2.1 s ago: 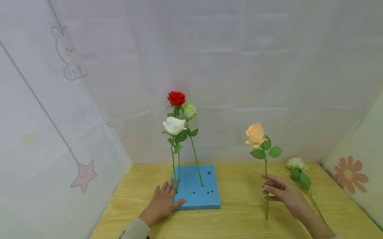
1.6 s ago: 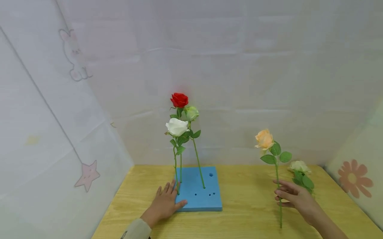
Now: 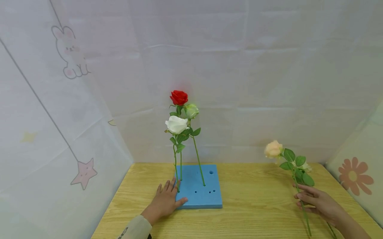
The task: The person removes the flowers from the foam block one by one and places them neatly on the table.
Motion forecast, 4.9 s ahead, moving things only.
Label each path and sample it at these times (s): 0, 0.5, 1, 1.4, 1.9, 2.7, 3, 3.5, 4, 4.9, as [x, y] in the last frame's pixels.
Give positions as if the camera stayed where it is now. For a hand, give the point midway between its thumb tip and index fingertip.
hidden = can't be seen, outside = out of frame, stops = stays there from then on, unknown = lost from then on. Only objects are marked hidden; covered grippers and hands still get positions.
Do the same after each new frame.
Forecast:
peach rose: [293, 173] [294, 177] [296, 180] [295, 183] stops
right hand: [291, 190] [293, 192] [296, 195] [295, 196] [297, 197] [299, 200] [298, 198] [296, 197] [295, 194] [277, 187]

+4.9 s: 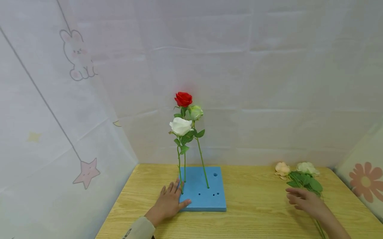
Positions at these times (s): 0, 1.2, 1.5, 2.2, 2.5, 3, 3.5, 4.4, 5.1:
right hand: [282, 191] [262, 190] [255, 189] [242, 185] [238, 183] [232, 181] [224, 181] [214, 176] [207, 174]

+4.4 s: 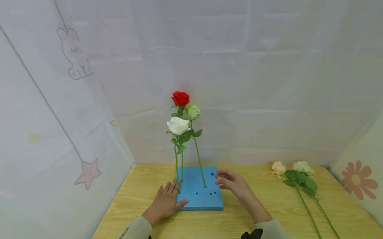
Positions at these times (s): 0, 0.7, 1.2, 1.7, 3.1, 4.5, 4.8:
right hand: [212, 175] [204, 173] [199, 173] [191, 171] [176, 168] [169, 170] [170, 170]

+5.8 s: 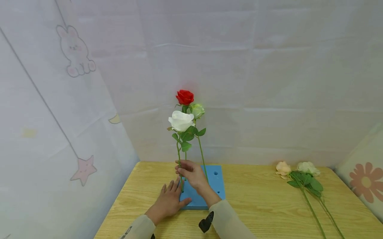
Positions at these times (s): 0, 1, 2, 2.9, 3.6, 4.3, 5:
white rose: [178, 147] [185, 146] [203, 147] [221, 151] [234, 155] [246, 159] [256, 164]
right hand: [172, 165] [177, 162] [195, 166] [213, 171] [225, 174] [237, 178] [249, 181]

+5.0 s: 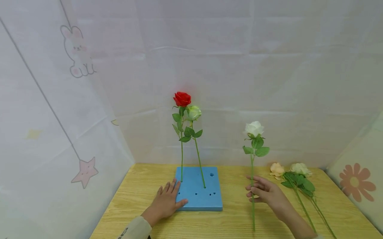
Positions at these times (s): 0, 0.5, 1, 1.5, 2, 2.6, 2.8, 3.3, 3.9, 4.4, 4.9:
white rose: [252, 165] [260, 168] [269, 175] [275, 180] [276, 184] [273, 185] [275, 183] [277, 186] [276, 189] stops
right hand: [245, 182] [251, 185] [259, 189] [265, 192] [268, 197] [270, 200] [271, 200] [271, 203] [271, 206] [275, 207] [275, 207]

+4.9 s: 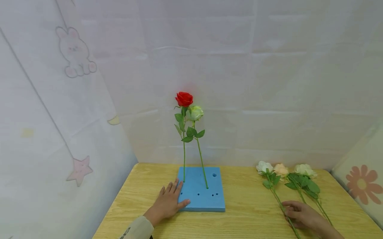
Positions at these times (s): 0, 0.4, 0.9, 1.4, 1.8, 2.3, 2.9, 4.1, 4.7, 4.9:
right hand: [279, 209] [283, 206] [278, 197] [268, 192] [260, 188] [253, 184] [244, 179] [227, 172] [219, 169] [218, 168]

